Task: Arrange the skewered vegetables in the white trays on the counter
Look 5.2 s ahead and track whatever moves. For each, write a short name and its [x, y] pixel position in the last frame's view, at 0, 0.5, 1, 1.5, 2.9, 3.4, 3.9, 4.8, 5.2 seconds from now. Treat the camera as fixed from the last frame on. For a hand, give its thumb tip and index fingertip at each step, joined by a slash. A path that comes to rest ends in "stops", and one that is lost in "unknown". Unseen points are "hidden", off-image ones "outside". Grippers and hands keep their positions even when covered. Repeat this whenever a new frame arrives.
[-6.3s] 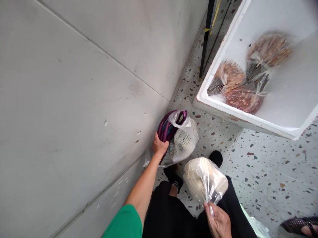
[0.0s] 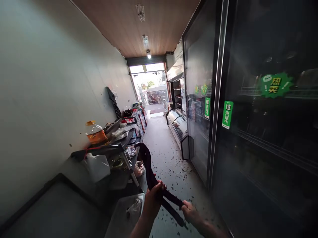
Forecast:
bunch of long purple eggplants: [155, 186] [151, 145] [150, 132] [150, 123] [151, 106] [152, 102] [151, 101] [152, 99] [152, 98]
left hand: [160, 183]/[156, 175] [154, 142]/[151, 141] [151, 127]/[150, 127] unknown

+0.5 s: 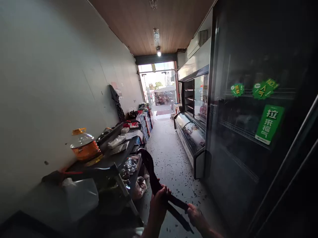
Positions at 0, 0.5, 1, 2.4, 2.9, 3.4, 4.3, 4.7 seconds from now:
bunch of long purple eggplants: [159, 190] [158, 149] [158, 131] [159, 108] [160, 104] [159, 102] [160, 100] [160, 99]
left hand: [165, 187]/[160, 178] [160, 143]/[158, 142] unknown

